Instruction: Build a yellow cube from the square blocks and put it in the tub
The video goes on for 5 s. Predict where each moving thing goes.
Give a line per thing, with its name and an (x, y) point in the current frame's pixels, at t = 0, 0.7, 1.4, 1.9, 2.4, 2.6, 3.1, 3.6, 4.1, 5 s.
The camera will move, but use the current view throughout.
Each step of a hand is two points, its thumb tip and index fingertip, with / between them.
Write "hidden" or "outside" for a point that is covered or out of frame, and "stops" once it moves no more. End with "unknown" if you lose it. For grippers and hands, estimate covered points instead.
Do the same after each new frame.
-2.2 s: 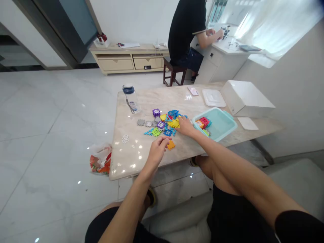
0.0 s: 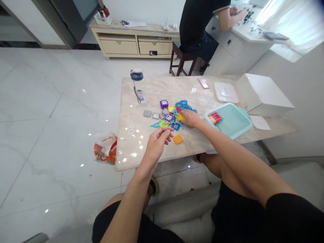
stack of yellow square blocks: (180, 118) (180, 115) (179, 117) (179, 114) (186, 127) (184, 130) (175, 133) (177, 134) (177, 133) (177, 137)
left hand: (171, 131)/(174, 131) (164, 132)/(168, 132) (163, 131)/(167, 132) (164, 131)/(168, 132) (178, 123)/(179, 127) (179, 123)/(188, 130) (175, 123)/(181, 127) (180, 127)/(181, 128) (179, 127)/(181, 127) (180, 130)/(182, 132)
right hand: (182, 121)/(180, 114) (178, 119)/(180, 113) (180, 121)/(180, 115) (179, 118)/(181, 114) (183, 133)/(183, 125) (181, 138)/(179, 131) (174, 140)/(171, 128) (173, 142)/(170, 130) (176, 140)/(171, 131) (175, 145)/(171, 135)

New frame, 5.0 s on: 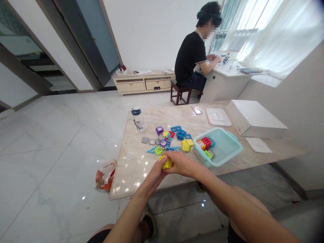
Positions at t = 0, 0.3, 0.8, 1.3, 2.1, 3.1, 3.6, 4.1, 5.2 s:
stack of yellow square blocks: (167, 163) (168, 161) (166, 161) (165, 162) (164, 161) (165, 161) (165, 163) (167, 158) (163, 153)
left hand: (167, 156)/(172, 158) (166, 155)/(173, 155) (165, 156)/(171, 157) (166, 159)/(171, 159) (166, 158)/(170, 160) (167, 161)/(171, 160) (165, 160)/(171, 161) (168, 156)/(169, 153) (160, 152)/(161, 151)
right hand: (165, 171)/(161, 161) (165, 170)/(162, 158) (164, 170)/(160, 155) (163, 169)/(159, 156) (163, 170)/(158, 155) (164, 169)/(157, 155) (164, 169)/(158, 156) (168, 163)/(162, 152) (165, 154)/(166, 150)

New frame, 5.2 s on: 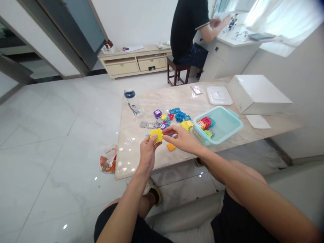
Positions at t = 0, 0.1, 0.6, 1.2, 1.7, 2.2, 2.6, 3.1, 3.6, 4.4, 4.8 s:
stack of yellow square blocks: (156, 136) (151, 135) (154, 132) (174, 120) (196, 124) (211, 126) (212, 126) (211, 129) stops
stack of yellow square blocks: (187, 126) (187, 126) (187, 126) (187, 126) (187, 126) (187, 126) (187, 126) (187, 126) (187, 126) (180, 129) (177, 128)
left hand: (153, 135)/(155, 134) (153, 134)/(153, 133) (156, 133)/(155, 131) (144, 127)/(154, 125) (137, 127)/(149, 124) (143, 126)/(155, 123) (146, 127)/(157, 125) (146, 128)/(155, 128) (161, 134)/(165, 134) (154, 137)/(158, 140) (154, 137)/(158, 140)
right hand: (159, 137)/(160, 133) (156, 139)/(157, 134) (151, 139)/(156, 132) (175, 122)/(178, 118) unknown

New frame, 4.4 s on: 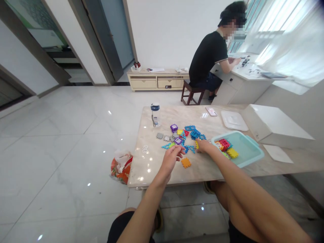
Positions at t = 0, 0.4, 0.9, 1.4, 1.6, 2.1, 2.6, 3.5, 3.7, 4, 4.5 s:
stack of yellow square blocks: (197, 145) (195, 144) (196, 143) (192, 132) (192, 139) (189, 142) (205, 139) (193, 146) (194, 146) (193, 146) (191, 146)
left hand: (181, 147)/(183, 151) (181, 148)/(183, 151) (181, 148)/(183, 150) (180, 148)/(181, 149) (185, 147)/(185, 149) (192, 146)/(187, 146) (189, 148)/(182, 146) (187, 146)/(185, 146) (191, 148)/(186, 147) stops
right hand: (197, 150)/(196, 141) (195, 150)/(195, 141) (196, 145)/(195, 142) (192, 135)/(191, 132) (189, 137)/(187, 134) (186, 141)/(184, 139) (204, 136)/(203, 141) (193, 144)/(193, 145) stops

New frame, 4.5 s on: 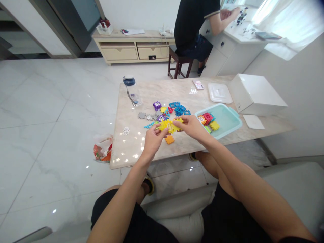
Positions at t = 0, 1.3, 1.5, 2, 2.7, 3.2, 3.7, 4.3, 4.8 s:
stack of yellow square blocks: (171, 126) (166, 123) (167, 123) (171, 124) (164, 124) (165, 129) (166, 127) (166, 130) (166, 132)
left hand: (170, 128)/(164, 125) (166, 126)/(160, 125) (167, 127)/(161, 125) (168, 125)/(166, 126) (161, 121)/(166, 131) (160, 123)/(169, 130) (162, 122)/(168, 129) (161, 125)/(170, 131) (167, 131)/(171, 132)
right hand: (172, 122)/(172, 124) (168, 132)/(163, 128) (170, 131)/(166, 127) (171, 130)/(167, 120) (167, 132)/(164, 117) (164, 136)/(160, 123) (164, 135)/(161, 121) (166, 139)/(162, 128) (165, 143)/(162, 130)

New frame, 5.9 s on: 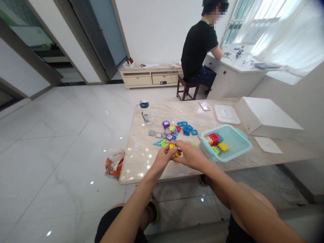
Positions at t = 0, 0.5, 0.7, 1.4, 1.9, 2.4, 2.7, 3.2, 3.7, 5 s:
stack of yellow square blocks: (174, 150) (175, 146) (175, 145) (177, 147) (175, 148) (175, 148) (175, 150) (174, 147) (172, 150) (144, 134)
left hand: (177, 147)/(179, 149) (171, 142)/(179, 145) (173, 145)/(177, 145) (175, 143)/(175, 145) (175, 146)/(179, 148) (176, 147)/(180, 149) (178, 149)/(181, 150) (175, 147)/(179, 149) (175, 148)/(179, 148) (141, 129)/(148, 131)
right hand: (171, 158)/(166, 145) (171, 154)/(171, 141) (170, 153)/(171, 140) (174, 154)/(171, 142) (172, 158)/(169, 141) (174, 156)/(169, 142) (174, 157)/(170, 144) (173, 156)/(169, 142) (174, 156)/(168, 144) (176, 124)/(173, 123)

